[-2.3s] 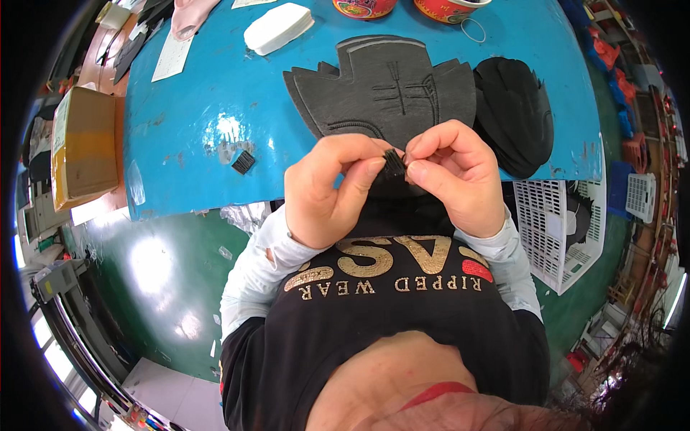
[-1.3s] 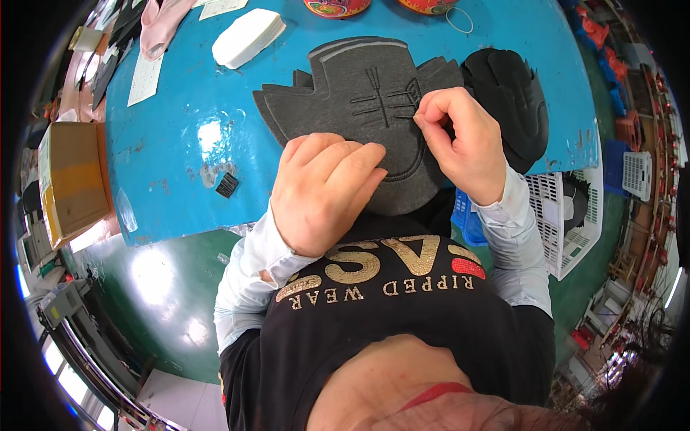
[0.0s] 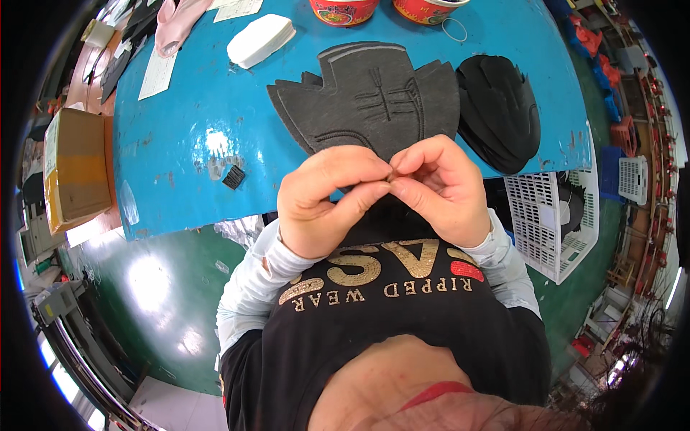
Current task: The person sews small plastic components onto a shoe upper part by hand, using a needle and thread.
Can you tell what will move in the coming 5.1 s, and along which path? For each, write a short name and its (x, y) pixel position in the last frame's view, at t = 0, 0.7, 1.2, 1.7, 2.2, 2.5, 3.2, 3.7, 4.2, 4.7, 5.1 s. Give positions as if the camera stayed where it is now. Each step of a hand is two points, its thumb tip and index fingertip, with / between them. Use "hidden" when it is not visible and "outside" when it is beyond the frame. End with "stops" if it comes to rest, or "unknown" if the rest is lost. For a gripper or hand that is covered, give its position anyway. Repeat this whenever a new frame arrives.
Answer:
dark grey shoe upper panel: (372, 110) (372, 110) (372, 110) (372, 110) (372, 110) (367, 115) (506, 93) (500, 104) stops
small sheet of black plastic strips: (389, 178) hidden hidden hidden hidden (315, 177) (349, 165) (391, 156) (367, 160) hidden hidden
left hand: (380, 187)/(382, 168) (348, 156)/(358, 141) (356, 152)/(373, 123) (348, 152)/(364, 122) (341, 153)/(359, 127) (325, 175)/(323, 155) (343, 174)/(348, 144) (381, 168)/(384, 149) (369, 165)/(378, 144) (360, 156)/(374, 135) (365, 143)/(376, 110)
right hand: (397, 186)/(401, 166) (403, 119)/(413, 111) (396, 118)/(389, 110) (404, 128)/(393, 117) (427, 125)/(417, 105) (417, 140)/(447, 116) (503, 133)/(509, 120) (397, 162)/(404, 148) (420, 164)/(435, 141) (407, 107)/(394, 98) (403, 113)/(391, 97)

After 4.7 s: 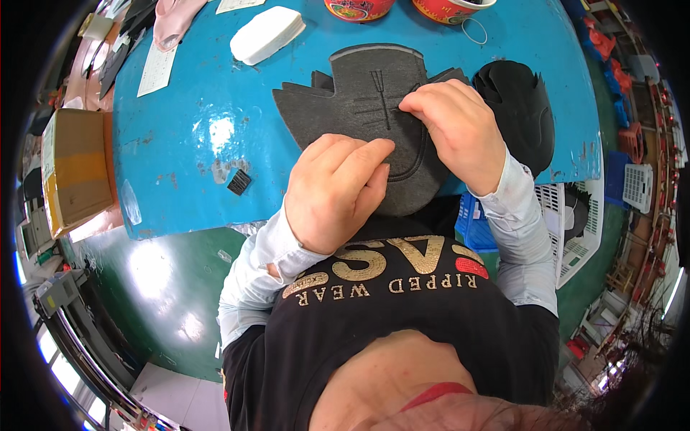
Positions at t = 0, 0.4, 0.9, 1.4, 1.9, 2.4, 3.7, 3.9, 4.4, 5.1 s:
left hand: (373, 165)/(389, 146) (378, 152)/(392, 118) (377, 151)/(391, 112) (378, 150)/(396, 109) (387, 167)/(389, 151) (394, 180)/(401, 169) (372, 139)/(388, 105) (375, 131)/(394, 102) (392, 176)/(386, 148) (393, 200)/(390, 179)
right hand: (423, 114)/(410, 105) (419, 121)/(408, 103) (435, 117)/(418, 105) (430, 118)/(415, 106) (422, 147)/(418, 131) (410, 182)/(411, 160) (417, 107)/(413, 96) (423, 109)/(410, 95) (418, 164)/(414, 149) (405, 191)/(415, 169)

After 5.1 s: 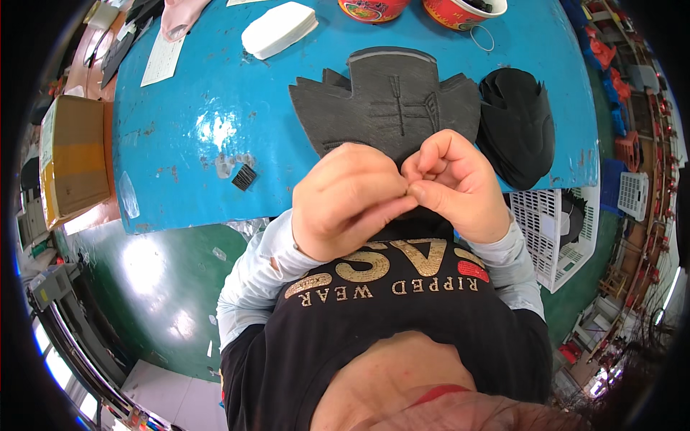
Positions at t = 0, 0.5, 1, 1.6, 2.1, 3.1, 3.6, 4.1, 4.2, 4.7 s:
left hand: (402, 200)/(401, 179) (356, 162)/(365, 148) (359, 162)/(367, 140) (362, 145)/(379, 111) (358, 145)/(378, 114) (358, 161)/(372, 147) (357, 159)/(381, 130) (358, 154)/(379, 125) (360, 152)/(380, 121) (363, 137)/(375, 105)
right hand: (414, 191)/(425, 170) (431, 136)/(448, 127) (406, 114)/(413, 107) (428, 110)/(418, 96) (427, 120)/(415, 108) (412, 121)/(422, 112) (411, 123)/(408, 112) (426, 124)/(409, 117) (428, 120)/(407, 109) (433, 111)/(412, 102)

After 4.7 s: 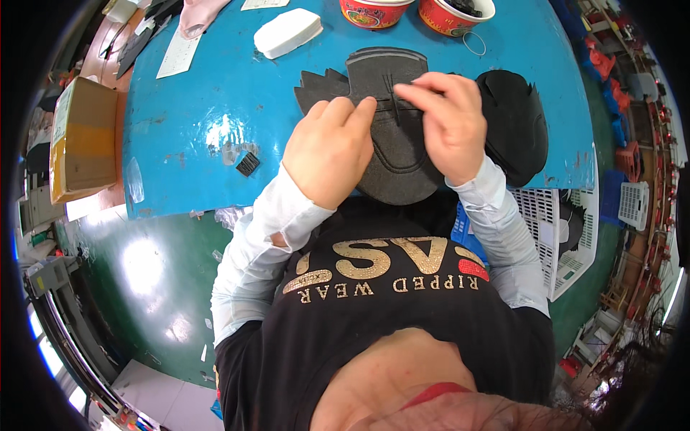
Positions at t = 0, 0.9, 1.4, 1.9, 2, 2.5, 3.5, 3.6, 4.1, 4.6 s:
small sheet of black plastic strips: hidden (280, 127) (280, 127) (280, 127) (280, 127) (274, 121) (393, 170) (391, 176) (409, 179) hidden
square sheet of black plastic strips: (248, 164) (246, 168) (331, 159) (333, 162) (295, 172) (283, 162) stops
left hand: (360, 130)/(372, 100) (241, 165)/(248, 152) (309, 166)/(306, 124) (316, 165)/(322, 143) (285, 165)/(295, 148) (281, 128)/(280, 110) (389, 188)/(383, 167) (390, 189)/(385, 169) (386, 181)/(397, 167) (377, 160)/(391, 138)
right hand: (427, 108)/(406, 97) (471, 130)/(459, 123) (431, 151)/(430, 130) (418, 153)/(417, 140) (426, 152)/(426, 139) (427, 154)/(425, 142) (400, 181)/(405, 168) (403, 181)/(406, 173) (414, 182)/(425, 166) (423, 140)/(431, 132)

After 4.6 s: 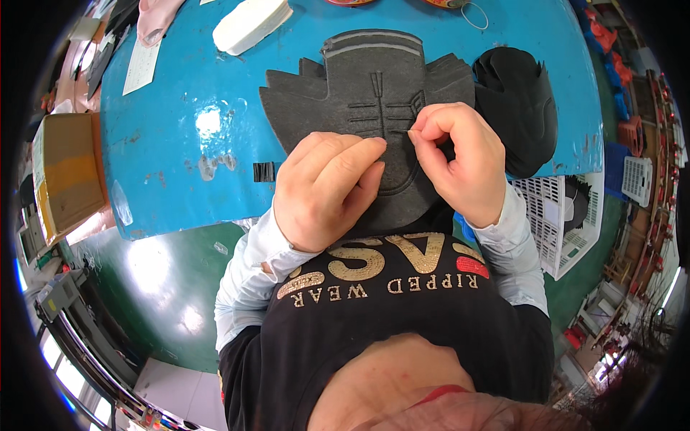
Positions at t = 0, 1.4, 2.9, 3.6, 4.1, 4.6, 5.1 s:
small sheet of black plastic strips: hidden (332, 137) hidden (230, 145) stops
small sheet of black plastic strips: hidden hidden hidden hidden outside (374, 137) hidden
left hand: (366, 163)/(379, 142) (329, 143)/(330, 104) (237, 155)/(235, 138) (275, 162)/(283, 150) (310, 165)/(318, 145) (376, 146)/(383, 116) (381, 199)/(399, 176)
right hand: (418, 135)/(428, 129) (361, 157)/(353, 126) outside outside outside (413, 147)/(420, 117) (400, 194)/(421, 178)

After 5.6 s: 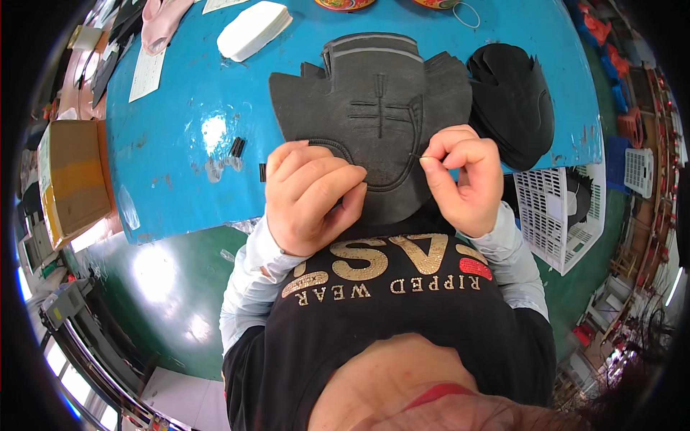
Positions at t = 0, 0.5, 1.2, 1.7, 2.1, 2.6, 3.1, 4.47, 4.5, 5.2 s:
dark grey shoe upper panel: (373, 119) (373, 119) (373, 119) (373, 119) (373, 119) (373, 119) (373, 119) (366, 115) (365, 112) (556, 74)
small sheet of black plastic strips: hidden hidden hidden (365, 164) (394, 192) hidden hidden hidden hidden (370, 166)
left hand: (350, 184)/(361, 175) (362, 175)/(378, 166) (370, 155)/(389, 115) (371, 164)/(375, 132) (392, 204)/(388, 189) (383, 200)/(383, 187) (345, 153)/(351, 138) (327, 154)/(336, 138) (331, 159)/(340, 144) (369, 173)/(375, 146)
right hand: (424, 157)/(449, 154) (414, 113)/(418, 104) (428, 116)/(418, 104) (421, 154)/(418, 137) (400, 196)/(406, 180) (402, 195)/(420, 177) (394, 118)/(393, 111) (434, 106)/(469, 84) (428, 108)/(464, 85) (549, 119)/(559, 107)

